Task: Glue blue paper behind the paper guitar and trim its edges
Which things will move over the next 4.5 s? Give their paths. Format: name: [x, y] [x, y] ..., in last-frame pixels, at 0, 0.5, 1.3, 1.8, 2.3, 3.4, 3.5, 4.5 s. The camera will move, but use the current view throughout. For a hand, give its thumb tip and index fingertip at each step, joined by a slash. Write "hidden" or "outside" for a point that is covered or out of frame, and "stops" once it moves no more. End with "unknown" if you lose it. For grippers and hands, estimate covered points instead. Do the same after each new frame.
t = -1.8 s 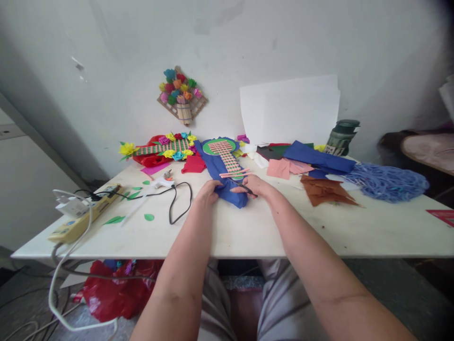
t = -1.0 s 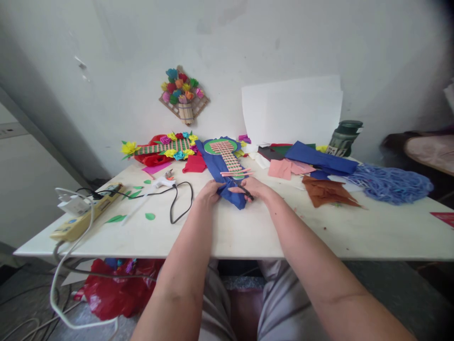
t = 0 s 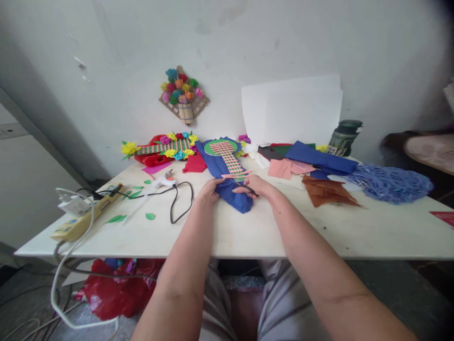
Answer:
right hand: [232, 194]/[245, 191] [231, 193]/[246, 194] [225, 181]/[235, 190] unknown

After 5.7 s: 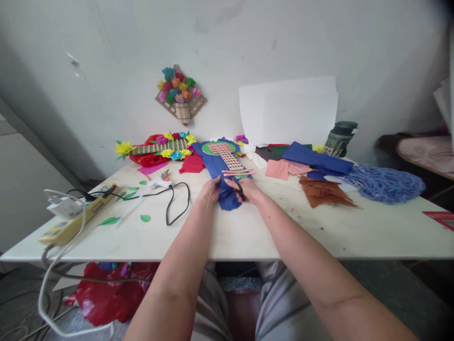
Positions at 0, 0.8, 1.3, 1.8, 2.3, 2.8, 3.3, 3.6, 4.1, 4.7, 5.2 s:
black-handled scissors: [238, 188] [241, 189] [239, 191] [238, 189] [239, 189] [242, 188] [245, 187] [245, 188] [245, 189] [270, 192] [251, 183]

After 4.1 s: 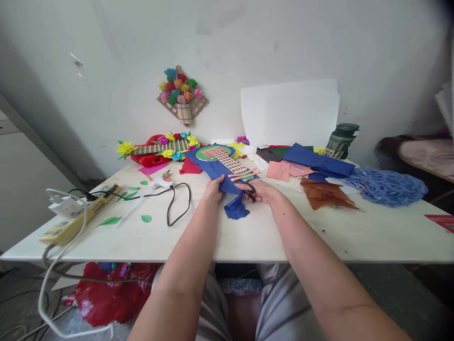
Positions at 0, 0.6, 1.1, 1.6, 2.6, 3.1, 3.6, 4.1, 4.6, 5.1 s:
black-handled scissors: [246, 190] [272, 193] [253, 184] [253, 182] [242, 185] [242, 185] [242, 187] [242, 185] [239, 183] [238, 183]
right hand: [234, 185]/[243, 191] [264, 199]/[270, 202] [240, 182]/[248, 189] [240, 179]/[248, 188] [229, 178]/[233, 187] [228, 183]/[230, 187] [227, 190]/[229, 189] [227, 186]/[232, 186] [224, 182]/[231, 184] [222, 179]/[229, 184]

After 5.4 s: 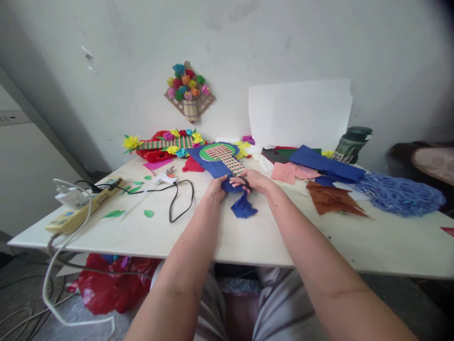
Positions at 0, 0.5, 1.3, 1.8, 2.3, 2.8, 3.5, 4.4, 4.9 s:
right hand: [228, 181]/[235, 181] [232, 190]/[240, 182] [227, 178]/[238, 182] [227, 180]/[237, 182] [226, 179]/[236, 180] [223, 180]/[234, 179] [227, 169]/[234, 177] [227, 170]/[235, 176] [228, 179]/[238, 180]

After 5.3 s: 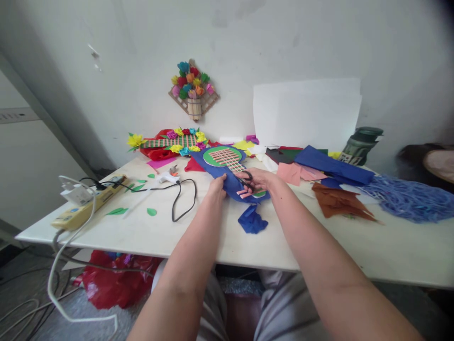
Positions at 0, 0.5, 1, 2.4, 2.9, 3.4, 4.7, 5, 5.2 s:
right hand: [231, 172]/[240, 179] [230, 174]/[239, 179] [230, 174]/[237, 178] [232, 172]/[238, 179] [232, 169]/[240, 179] [235, 172]/[240, 180] [234, 174]/[243, 186] stops

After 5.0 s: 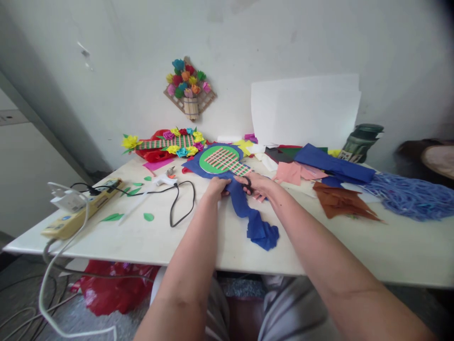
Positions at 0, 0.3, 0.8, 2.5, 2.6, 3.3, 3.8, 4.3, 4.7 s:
black-handled scissors: [244, 184] [242, 184] [244, 184] [248, 174] [247, 173] [243, 170] stops
right hand: [233, 176]/[244, 189] [233, 176]/[242, 190] [236, 174]/[246, 189] [240, 176]/[245, 181] [241, 176]/[246, 181] [240, 174]/[245, 179] [242, 177]/[245, 179] stops

